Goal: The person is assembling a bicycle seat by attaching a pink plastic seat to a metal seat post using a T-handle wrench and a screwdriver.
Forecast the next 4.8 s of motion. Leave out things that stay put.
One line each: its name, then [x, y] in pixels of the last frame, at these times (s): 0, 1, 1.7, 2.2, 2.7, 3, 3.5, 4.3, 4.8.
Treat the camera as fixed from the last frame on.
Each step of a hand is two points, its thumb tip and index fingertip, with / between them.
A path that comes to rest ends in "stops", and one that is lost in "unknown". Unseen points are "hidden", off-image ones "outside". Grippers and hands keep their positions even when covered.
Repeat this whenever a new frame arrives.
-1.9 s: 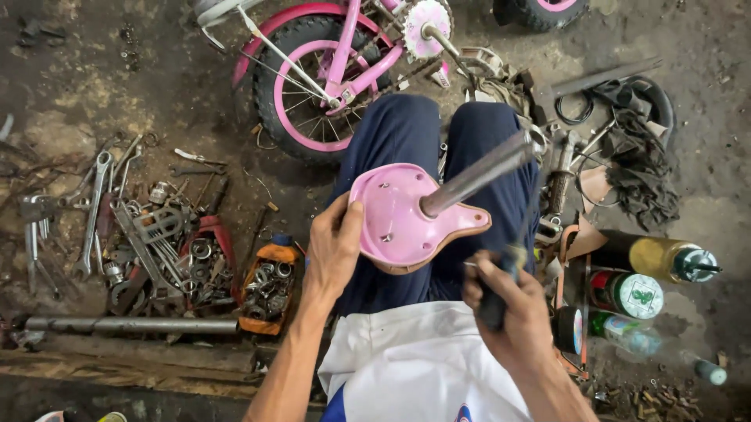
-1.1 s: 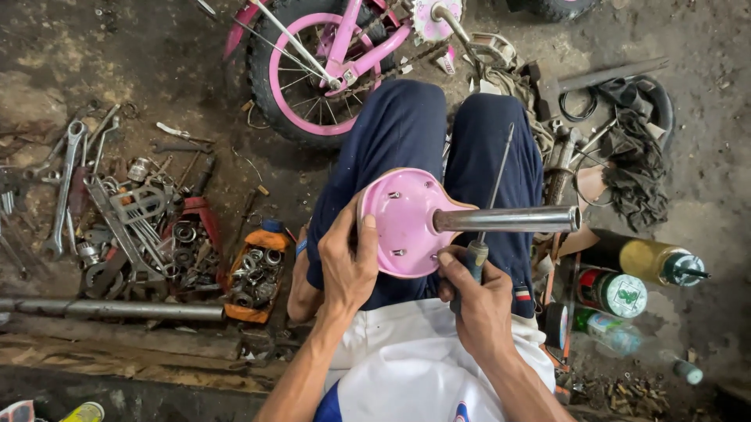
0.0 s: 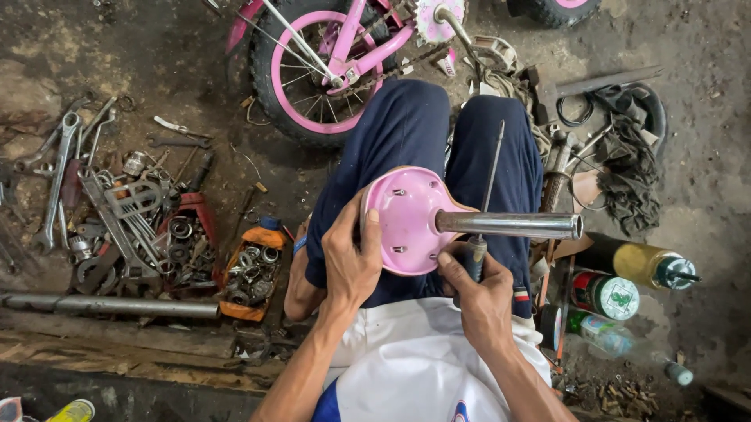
pink bicycle seat with metal post: [420, 220] [422, 222] [425, 217] [446, 197] [462, 167] [470, 167] stops
long screwdriver with dark handle: [480, 239] [474, 238] [490, 242] [639, 261] [631, 258] [633, 250] [638, 271] [505, 279] [453, 209]
left hand: [371, 212]/[373, 187] [375, 209]/[378, 185] [379, 199]/[384, 179] [422, 147]/[406, 166] [455, 148]/[431, 123] [462, 142]/[439, 130] [464, 138]/[442, 131] [452, 118]/[440, 116] [455, 126]/[444, 122]
right hand: [441, 257]/[444, 255] [438, 254]/[450, 260] [471, 255]/[469, 266] [600, 266]/[600, 223] [589, 258]/[589, 234] [591, 246]/[591, 227] [608, 262]/[608, 251] [489, 281]/[490, 261] [447, 206]/[451, 199]

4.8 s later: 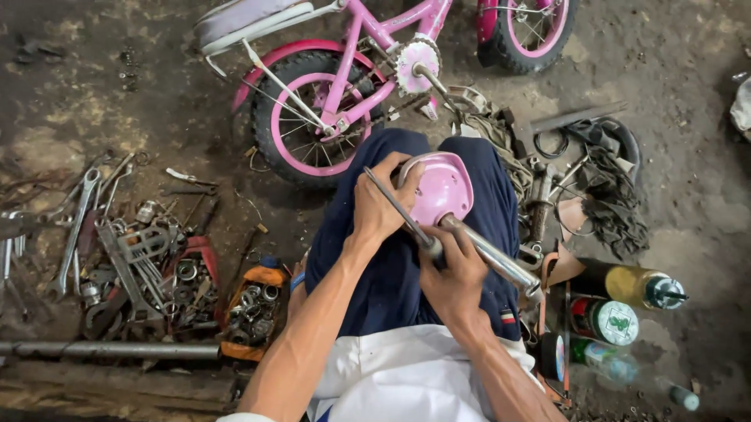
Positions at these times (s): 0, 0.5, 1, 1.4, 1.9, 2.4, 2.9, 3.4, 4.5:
pink bicycle seat with metal post: [441, 202] [443, 211] [443, 230] [459, 219] [478, 206] [479, 203] [470, 203] [457, 200] [458, 213]
long screwdriver with dark handle: [426, 240] [556, 210] [520, 222] [517, 208] [513, 198] [519, 201] [516, 198] [516, 182] [540, 202]
left hand: [425, 168]/[416, 165] [446, 205]/[416, 179] [445, 281]/[411, 210] [449, 272]/[416, 205] [468, 250]/[452, 182] [480, 224]/[465, 169] [474, 225]/[461, 171] [455, 228]/[437, 181] [451, 223]/[424, 179]
right hand: [421, 238]/[422, 231] [509, 208]/[514, 213] [481, 221]/[475, 222] [488, 212]/[476, 223] [484, 194]/[479, 207] [494, 197]/[487, 208] [491, 197]/[486, 207] [479, 187]/[477, 205] [483, 202]/[481, 216]

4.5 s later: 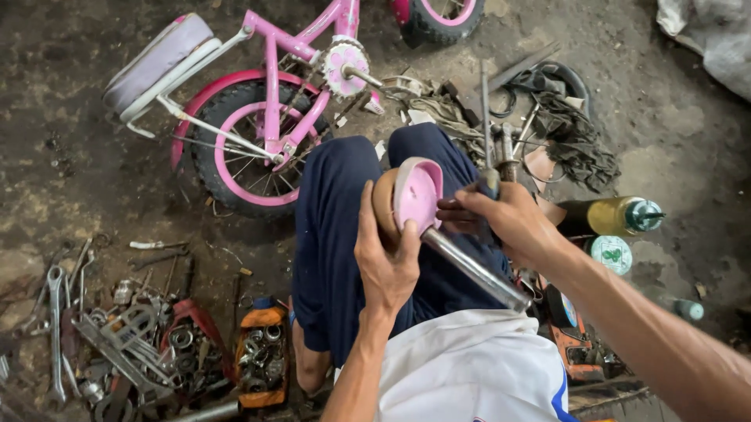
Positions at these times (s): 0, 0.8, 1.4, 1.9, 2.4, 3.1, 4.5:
pink bicycle seat with metal post: [414, 209] [418, 241] [415, 248] [418, 258] [433, 257] [439, 261] [449, 312]
long screwdriver with dark handle: [489, 173] [500, 197] [434, 257] [510, 210] outside hidden hidden
left hand: [410, 222]/[370, 186] [399, 256]/[370, 216] [416, 281]/[383, 228] [413, 265]/[382, 229] [414, 250]/[395, 222] [431, 275]/[403, 239] [442, 344]/[416, 301]
right hand: [435, 190]/[439, 203] [468, 216]/[467, 213] [423, 254]/[417, 246] [482, 220]/[486, 230] outside [641, 385]/[648, 383] [502, 328]/[467, 268]

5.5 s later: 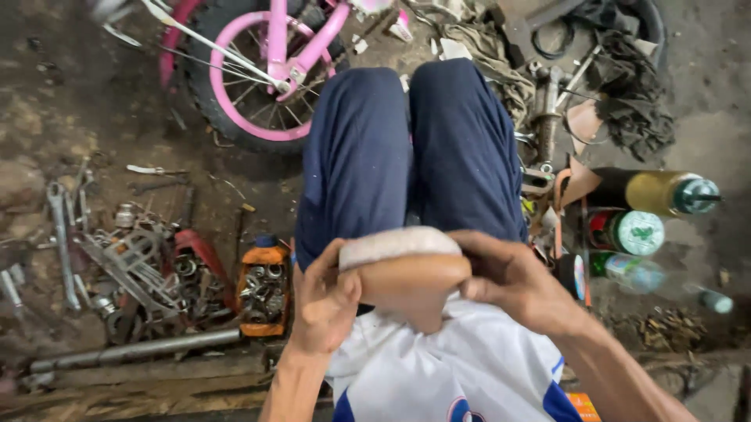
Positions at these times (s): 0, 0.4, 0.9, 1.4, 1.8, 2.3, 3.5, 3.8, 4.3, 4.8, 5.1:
pink bicycle seat with metal post: [406, 272] [367, 287] [375, 288] [364, 278] [364, 286] [384, 282] [313, 234] [297, 194] [442, 233] [458, 233] [458, 230]
left hand: [351, 283]/[348, 244] [373, 311]/[370, 264] [376, 305]/[371, 280] [341, 283]/[337, 266] [356, 301]/[350, 278] [296, 298]/[302, 241] [271, 233]/[275, 221] [271, 162]/[278, 152] [406, 214]/[407, 194] [422, 222]/[426, 180] [422, 221]/[424, 179]
right hand: [466, 289]/[430, 243] [391, 316]/[376, 277] [391, 308]/[393, 285] [379, 307]/[383, 269] [392, 313]/[392, 276] [435, 320]/[430, 305] outside outside outside [512, 299]/[505, 281] [492, 273]/[492, 265]

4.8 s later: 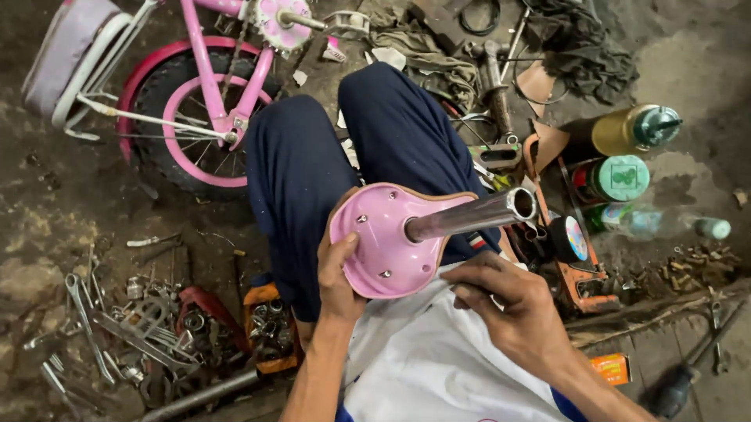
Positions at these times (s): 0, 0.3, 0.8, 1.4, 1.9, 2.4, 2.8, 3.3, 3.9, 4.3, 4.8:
pink bicycle seat with metal post: [397, 237] [397, 234] [400, 232] [396, 232] [400, 217] [328, 186] [320, 183] [334, 184] [347, 172] stops
long screwdriver with dark handle: [690, 367] [690, 367] [690, 367] [713, 370] [733, 373] [466, 266] [453, 241] [460, 249] [465, 230] [461, 252] [454, 247]
left hand: [353, 236]/[357, 194] [355, 235]/[356, 194] [358, 236]/[355, 193] [357, 228]/[349, 190] [357, 209]/[360, 186] [290, 155]/[290, 138] [281, 149]/[277, 133] [314, 141]/[310, 125] [345, 227]/[337, 194] [337, 216]/[343, 208] [336, 216]/[345, 208]
right hand: [458, 289]/[448, 274] [435, 268]/[431, 261] [439, 262]/[435, 253] [607, 288]/[615, 274] [712, 374]/[735, 377] [495, 284]/[485, 258] [479, 254]/[470, 229] [481, 254]/[475, 241] [487, 240]/[486, 215] [481, 263]/[475, 248] [473, 257]/[465, 242]

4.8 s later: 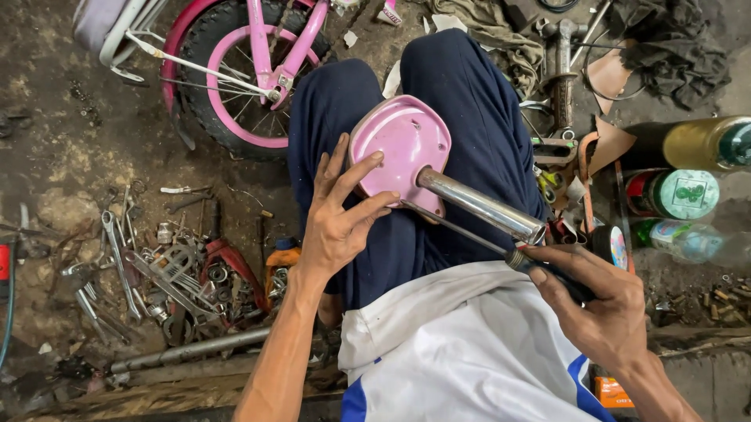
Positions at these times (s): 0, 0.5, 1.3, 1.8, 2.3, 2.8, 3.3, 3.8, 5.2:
long screwdriver with dark handle: [513, 257] [510, 258] [483, 291] [493, 292] [485, 291] [480, 290] [470, 299] [485, 276] [493, 273]
left hand: [385, 202]/[397, 197] [384, 202]/[396, 198] [384, 202]/[395, 201] [386, 204]/[393, 202] [382, 204]/[394, 201] [385, 203]/[394, 201] [383, 202]/[392, 202] [386, 211]/[372, 172] [368, 181]/[351, 139]
right hand: [534, 272]/[526, 252] [533, 272]/[525, 254] [494, 321]/[487, 305] [508, 314]/[510, 298] [503, 312]/[503, 293] [500, 311]/[499, 293] [487, 320]/[479, 305] [515, 298]/[516, 283] [560, 286]/[544, 258]

